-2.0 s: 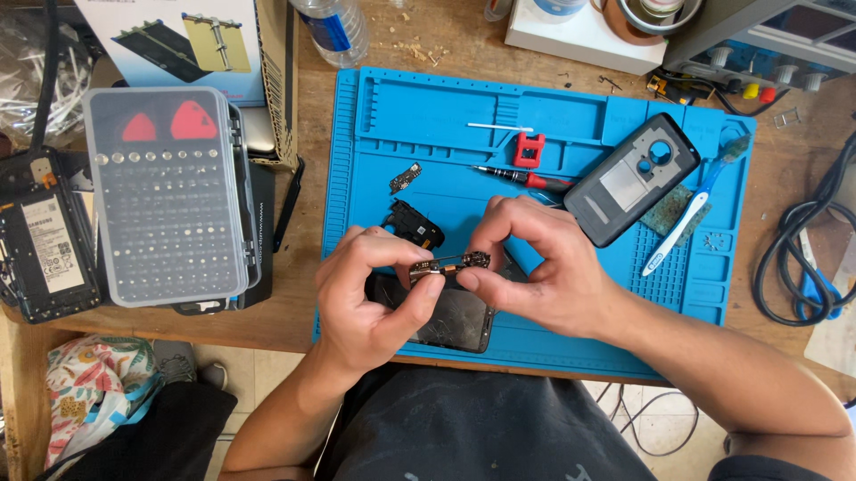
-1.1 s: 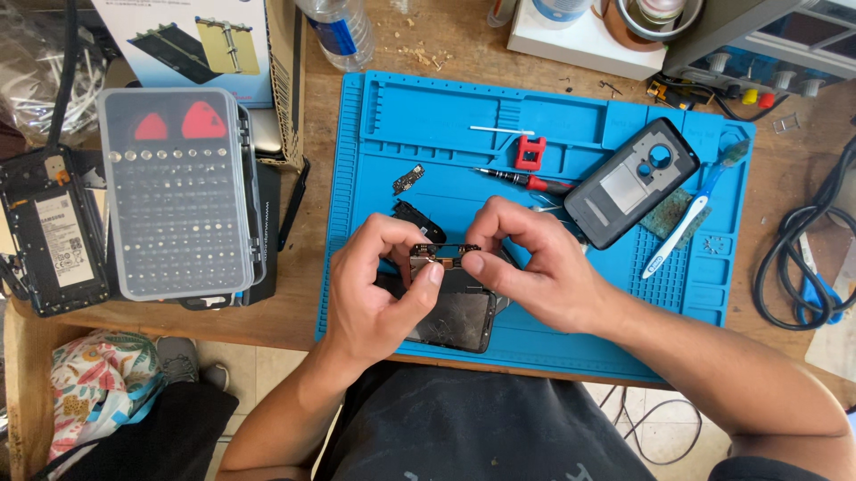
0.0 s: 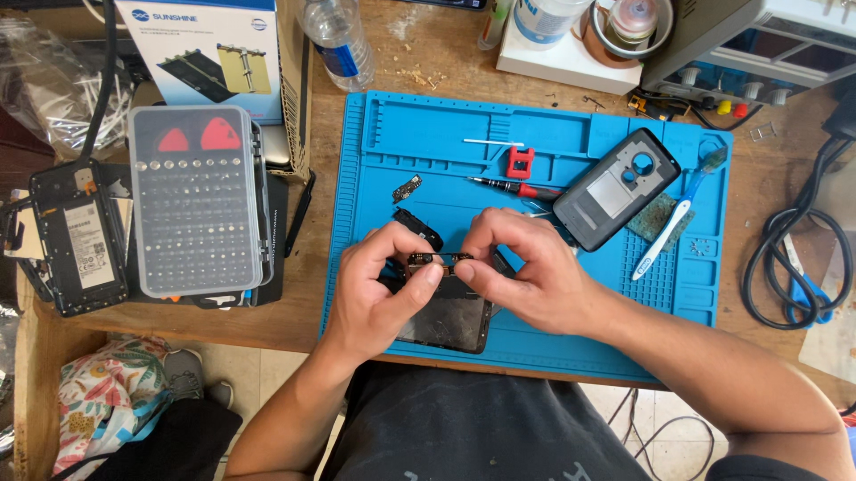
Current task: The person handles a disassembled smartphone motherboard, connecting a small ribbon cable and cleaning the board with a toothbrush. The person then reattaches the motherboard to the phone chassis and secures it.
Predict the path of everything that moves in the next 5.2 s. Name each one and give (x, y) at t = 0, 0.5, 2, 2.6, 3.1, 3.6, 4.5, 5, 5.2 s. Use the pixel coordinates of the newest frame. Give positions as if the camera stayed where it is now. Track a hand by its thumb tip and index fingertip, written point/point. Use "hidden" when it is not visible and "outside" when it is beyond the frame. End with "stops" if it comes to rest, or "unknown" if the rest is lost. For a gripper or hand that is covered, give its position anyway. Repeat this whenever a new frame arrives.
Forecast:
smartphone motherboard: (440, 261) (439, 255) (517, 223) (527, 232) (544, 238) (522, 259) (511, 271) stops
phone chassis with screen: (440, 319) (440, 319) (436, 320) (438, 310) (435, 290) (457, 297) (470, 315) stops
left hand: (439, 268)/(437, 263) (440, 263)/(436, 264) (467, 347)/(471, 282) (470, 338)/(465, 292) (390, 263)/(470, 244) (422, 256)/(493, 247) (484, 291)/(492, 240) (485, 295)/(497, 243) (486, 295)/(498, 248)
right hand: (459, 259)/(471, 269) (458, 257)/(470, 265) (511, 266)/(522, 170) (522, 271)/(534, 191) (536, 287)/(555, 196) (515, 301)/(531, 221) (506, 306)/(521, 223) (516, 310)/(536, 230) (517, 317)/(534, 237)

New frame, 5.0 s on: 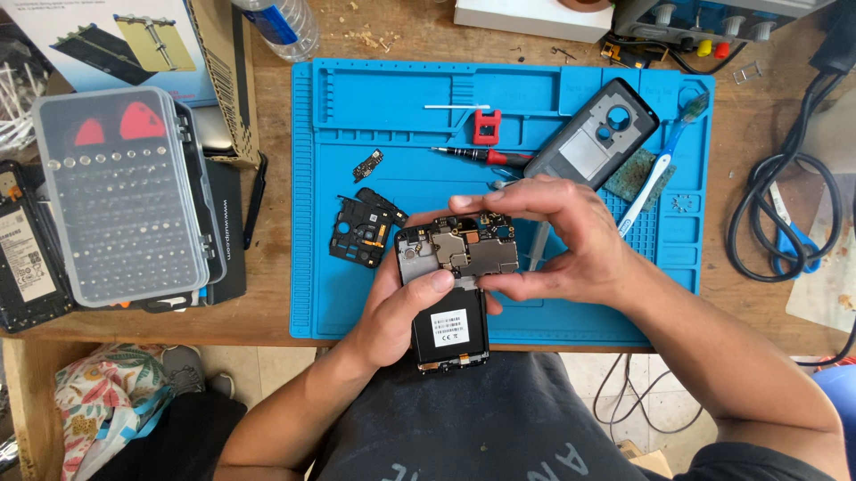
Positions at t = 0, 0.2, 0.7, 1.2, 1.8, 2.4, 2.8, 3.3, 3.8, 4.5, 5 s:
smartphone motherboard: (475, 246) (476, 249) (480, 254) (505, 234) (500, 246) (491, 263) (486, 262) (483, 263) (482, 269) (457, 258) (448, 254)
left hand: (447, 274)/(461, 216) (449, 274)/(462, 221) (452, 280)/(462, 227) (462, 291)/(468, 220) (462, 289)/(461, 215) (464, 288)/(468, 214) (451, 275)/(468, 200) (461, 288)/(467, 203) (455, 284)/(471, 204) (446, 273)/(472, 199) (420, 259)/(472, 203)
right hand: (484, 286)/(496, 199) (483, 295)/(493, 208) (487, 303)/(512, 211) (501, 289)/(555, 174) (495, 298)/(539, 213) (482, 296)/(507, 246) (475, 299)/(502, 238) (481, 306)/(508, 234) (478, 306)/(481, 244) (453, 302)/(452, 228) (480, 288)/(465, 222)

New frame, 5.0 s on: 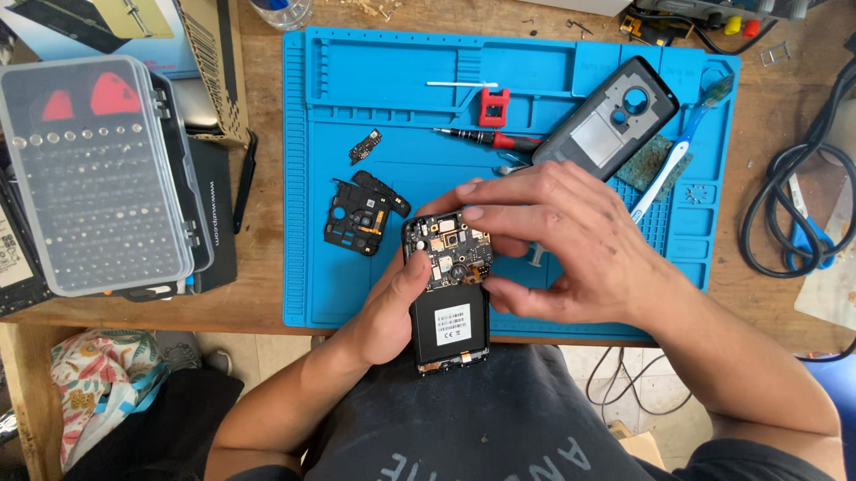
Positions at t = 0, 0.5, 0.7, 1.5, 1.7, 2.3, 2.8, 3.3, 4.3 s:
left hand: (421, 255)/(478, 192) (407, 256)/(464, 177) (409, 258)/(461, 175) (399, 254)/(457, 172) (400, 249)/(454, 174) (412, 249)/(456, 176) (450, 265)/(454, 178) (454, 266)/(458, 179) (444, 264)/(450, 178)
right hand: (484, 287)/(471, 215) (481, 286)/(475, 210) (474, 279)/(471, 207) (462, 283)/(469, 210) (462, 281)/(468, 214) (460, 272)/(457, 227) (480, 267)/(475, 206) (483, 272)/(472, 205) (474, 282)/(467, 247)

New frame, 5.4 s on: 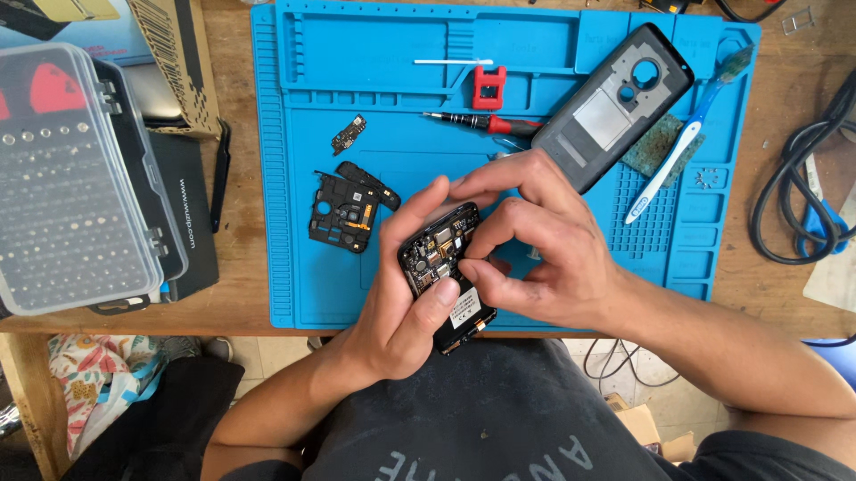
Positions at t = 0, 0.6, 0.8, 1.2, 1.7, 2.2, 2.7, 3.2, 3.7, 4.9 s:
smartphone motherboard: (439, 249) (434, 247) (425, 244) (431, 243) (428, 247) (369, 283) (313, 319) (407, 270) (444, 269) (457, 264)
phone chassis with screen: (448, 278) (442, 278) (432, 279) (437, 284) (436, 289) (383, 320) (334, 345) (412, 298) (443, 308) (457, 304)
blue and white toothbrush: (689, 134) (689, 134) (689, 134) (689, 134) (689, 134) (689, 134) (689, 134) (647, 111) (723, 185) (570, 268)
left hand: (450, 283)/(442, 187) (437, 281)/(430, 180) (425, 275)/(419, 177) (437, 270)/(439, 169) (451, 284)/(448, 178) (404, 318)/(385, 209) (351, 345)/(321, 249) (442, 310)/(429, 199) (380, 314)/(467, 188) (480, 307)/(483, 192)
right hand: (464, 257)/(475, 255) (468, 274)/(473, 263) (480, 279)/(482, 258) (492, 289)/(475, 247) (553, 248)/(583, 232) (558, 241)/(594, 188) (486, 265)/(505, 196) (605, 189)/(644, 166) (746, 272)/(750, 212) (597, 271)/(584, 247)

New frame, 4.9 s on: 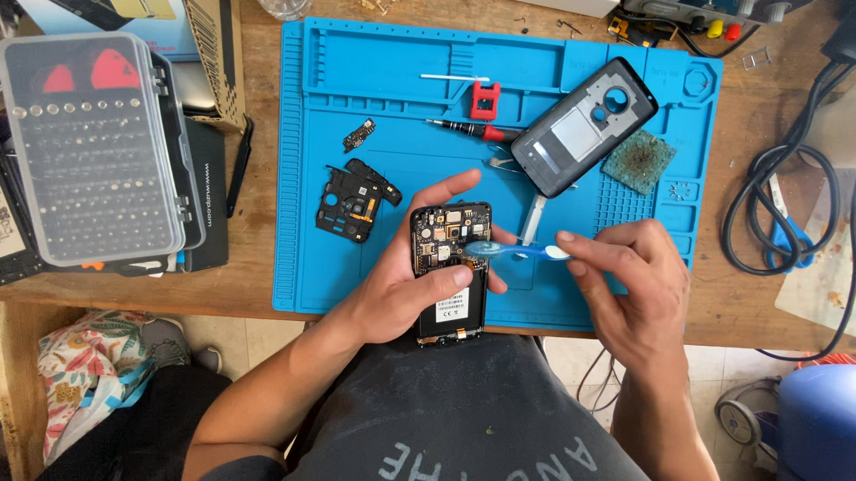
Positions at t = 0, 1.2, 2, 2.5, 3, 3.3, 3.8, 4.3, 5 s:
blue and white toothbrush: (551, 253) (526, 255) (514, 258) (520, 238) (521, 224) (511, 245) (534, 257) (516, 254) (544, 255)
left hand: (469, 273)/(476, 179) (464, 345)/(477, 173) (395, 252)/(468, 170) (387, 256)/(482, 183) (392, 269)/(483, 189) (379, 270)/(479, 185) (383, 264)/(473, 182) (386, 257)/(470, 176) (385, 255)/(467, 174)
right hand: (577, 259)/(565, 237) (559, 247)/(539, 236) (548, 262)/(524, 243) (553, 234)/(534, 220) (548, 226)/(537, 208) (537, 244)/(520, 228) (561, 256)/(543, 240) (543, 256)/(526, 240) (572, 252)/(555, 239)

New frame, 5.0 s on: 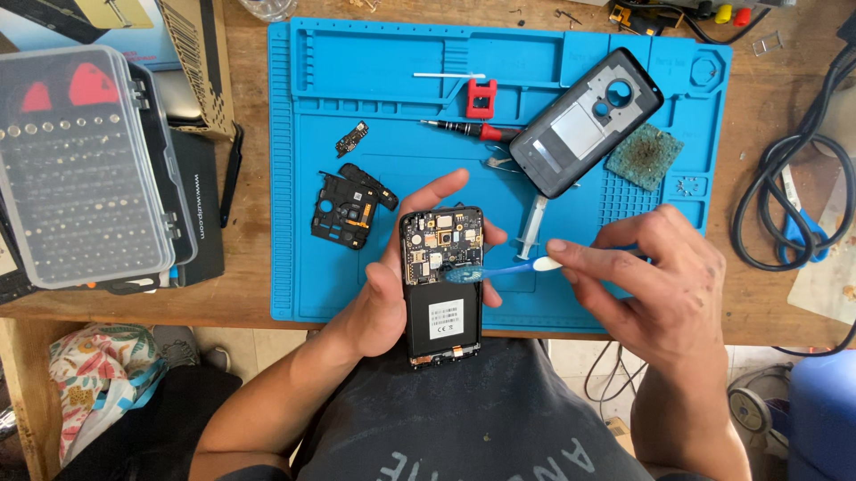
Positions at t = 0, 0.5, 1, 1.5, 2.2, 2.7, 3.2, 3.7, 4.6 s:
blue and white toothbrush: (543, 265) (590, 252) (546, 266) (570, 259) (567, 239) (561, 248) (591, 224) (626, 250) (626, 250)
left hand: (374, 274)/(461, 179) (368, 272)/(457, 176) (378, 272)/(461, 177) (378, 277)/(465, 182) (392, 284)/(468, 178) (388, 281)/(468, 175) (386, 281)/(452, 172) (420, 264)/(457, 177) (418, 272)/(449, 179)
right hand: (573, 257)/(555, 244) (612, 251)/(608, 231) (572, 261)/(558, 247) (596, 249)/(583, 238) (588, 241)/(582, 221) (580, 245)/(571, 229) (605, 232)/(603, 217) (484, 286)/(481, 260) (459, 266)/(471, 261)

